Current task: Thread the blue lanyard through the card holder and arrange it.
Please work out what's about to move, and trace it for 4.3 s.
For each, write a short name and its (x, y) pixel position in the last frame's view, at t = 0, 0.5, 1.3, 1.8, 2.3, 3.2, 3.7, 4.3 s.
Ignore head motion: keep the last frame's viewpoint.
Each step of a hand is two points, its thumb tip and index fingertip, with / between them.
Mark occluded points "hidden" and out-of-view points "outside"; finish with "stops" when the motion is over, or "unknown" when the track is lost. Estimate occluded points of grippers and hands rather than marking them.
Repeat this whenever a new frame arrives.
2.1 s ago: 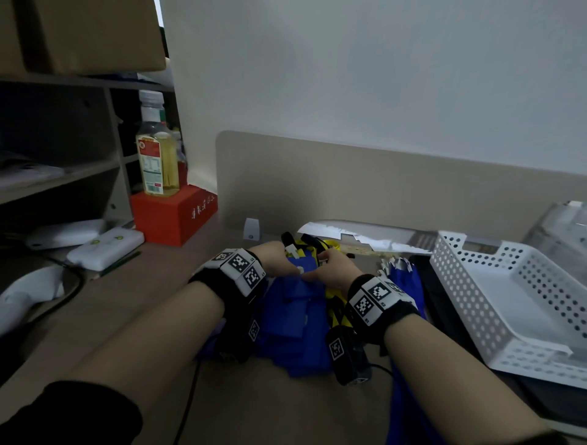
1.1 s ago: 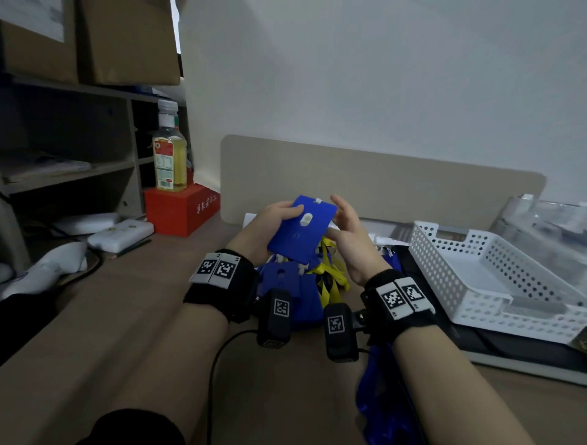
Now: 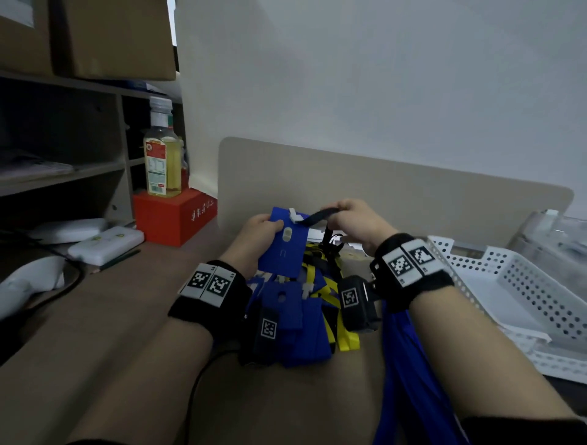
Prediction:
blue card holder: (284, 243) (302, 290) (300, 291) (300, 293) (311, 283) (311, 310) (308, 308) (300, 279)
black lanyard: (323, 220) (343, 250) (342, 257) (342, 257) (340, 257) (365, 254) (364, 251) (330, 280)
left hand: (282, 221)/(291, 225) (316, 260)/(308, 275) (320, 248)/(315, 270) (323, 250)/(319, 263) (334, 260)/(319, 257) (355, 280)/(354, 290) (344, 278)/(339, 299) (319, 228)/(310, 250)
right hand: (331, 219)/(318, 213) (313, 259)/(315, 256) (333, 261)/(333, 271) (331, 262)/(326, 272) (332, 275)/(338, 278) (386, 235)/(386, 239) (393, 228)/(385, 230) (327, 253)/(314, 266)

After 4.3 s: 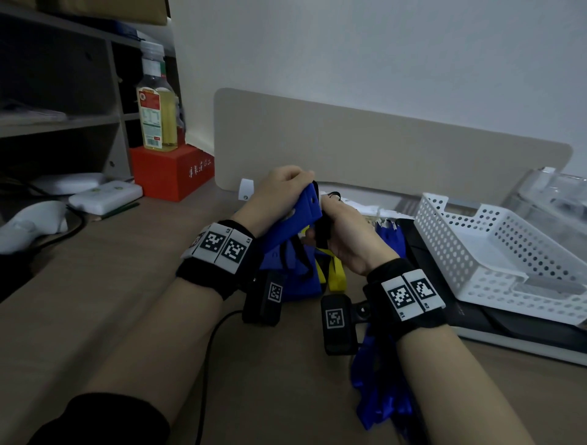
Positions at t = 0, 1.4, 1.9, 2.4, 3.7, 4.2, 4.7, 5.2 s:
blue card holder: (293, 220) (310, 207) (344, 227) (345, 234) (349, 242) (341, 213) (324, 226) (321, 249)
black lanyard: (323, 225) (354, 212) hidden hidden (479, 251) stops
blue lanyard: hidden hidden hidden hidden hidden (387, 220) (368, 254) (355, 253)
left hand: (312, 172)/(303, 191) (309, 171)/(312, 188) (348, 185)/(343, 208) (350, 192)/(346, 209) (345, 218)/(337, 200) (341, 191)/(339, 180) (336, 197)/(341, 204) (347, 215)/(358, 222)
right hand: (320, 197)/(308, 209) (350, 195)/(353, 202) unknown

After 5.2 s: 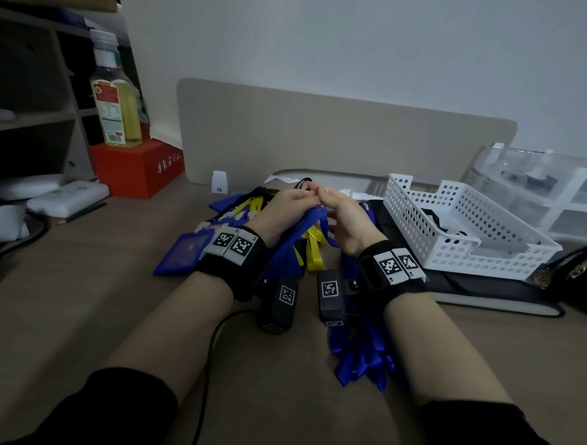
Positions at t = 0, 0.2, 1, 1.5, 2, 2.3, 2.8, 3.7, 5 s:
blue card holder: (295, 233) (297, 238) (296, 235) (291, 233) (292, 235) (294, 239) (298, 243) (310, 248) (300, 248)
blue lanyard: (328, 234) (329, 234) (324, 236) (323, 225) (324, 236) (325, 243) (328, 255) (334, 255) (326, 258)
left hand: (318, 198)/(328, 204) (321, 205)/(331, 208) (315, 199)/(315, 211) (305, 195)/(306, 216) (313, 191)/(308, 209) (320, 192)/(311, 212) (293, 194)/(302, 210) (319, 202)/(321, 197) (306, 202)/(310, 196)
right hand: (319, 189)/(307, 184) (318, 189)/(308, 184) (314, 207)/(303, 202) (322, 196)/(324, 204) (317, 201)/(312, 201) (321, 200)/(316, 198) (326, 213)/(328, 215) (329, 212)/(331, 214) (322, 214)/(320, 211)

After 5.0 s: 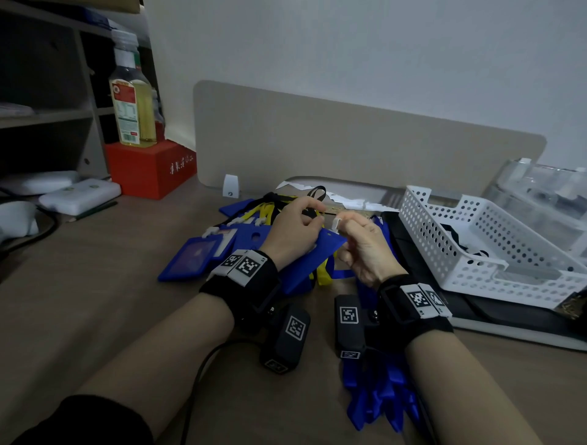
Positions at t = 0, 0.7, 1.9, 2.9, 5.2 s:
blue card holder: (311, 260) (312, 259) (311, 263) (336, 191) (180, 189)
blue lanyard: (338, 273) (337, 275) (347, 278) (337, 253) (50, 318)
left hand: (320, 213)/(324, 206) (309, 211)/(309, 197) (319, 221)/(316, 204) (332, 195)/(328, 215) (78, 251)/(89, 271)
right hand: (336, 225)/(334, 223) (331, 227)/(333, 231) (324, 228)/(328, 240) (344, 210)/(335, 207) (177, 191)/(179, 194)

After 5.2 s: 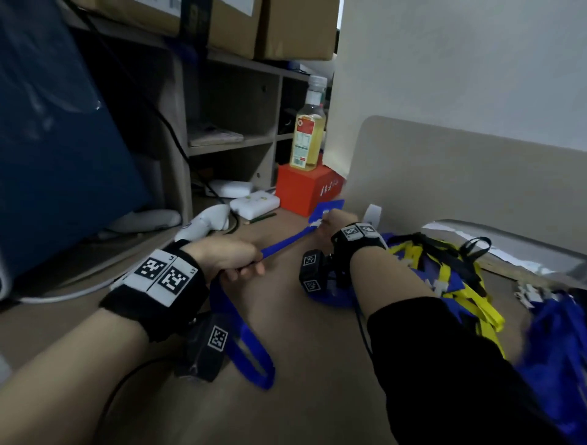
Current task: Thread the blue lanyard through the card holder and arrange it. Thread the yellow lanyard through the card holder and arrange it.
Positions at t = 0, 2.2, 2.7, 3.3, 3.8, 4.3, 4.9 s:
blue lanyard: (225, 298) (237, 278) hidden hidden (246, 292) stops
blue card holder: hidden hidden hidden hidden hidden (421, 263) (464, 270)
left hand: (260, 254)/(265, 273) (262, 260)/(264, 254) unknown

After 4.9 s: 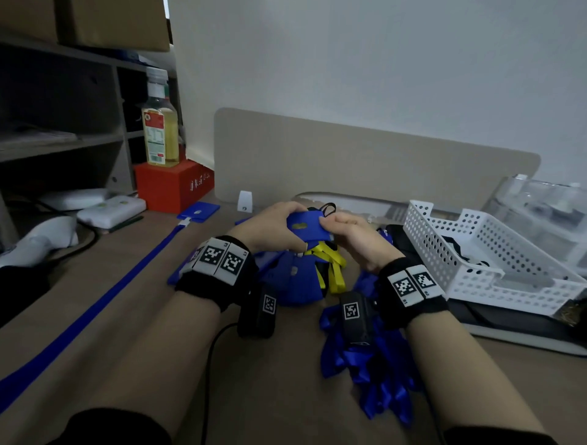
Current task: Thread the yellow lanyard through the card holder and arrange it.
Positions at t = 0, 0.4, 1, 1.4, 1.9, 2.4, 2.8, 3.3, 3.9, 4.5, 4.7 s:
blue card holder: (306, 226) (301, 222) (310, 209) (303, 182) (301, 199) (301, 204) (299, 212) (299, 214) (314, 208) (314, 210) (311, 213)
yellow lanyard: (324, 253) (324, 253) (324, 247) (322, 215) (320, 219) (310, 210) (319, 208) (325, 231) (335, 264) (339, 264) (341, 260)
left hand: (302, 248)/(309, 214) (296, 242)/(305, 210) (306, 231)/(313, 191) (302, 200)/(311, 193) (315, 192)/(323, 205) (315, 196)/(313, 220) (313, 204)/(314, 220) (322, 208)/(320, 225) (315, 230)/(325, 205) (315, 234)/(318, 190) (307, 235)/(312, 190)
right hand: (319, 219)/(319, 229) (321, 222)/(312, 236) (335, 206)/(338, 218) (320, 215)/(307, 220) (327, 219)/(321, 228) (330, 217)/(318, 180) (336, 210)/(329, 182) (344, 205)/(334, 195) (328, 200)/(310, 212) (326, 207)/(328, 219) (335, 201)/(336, 219)

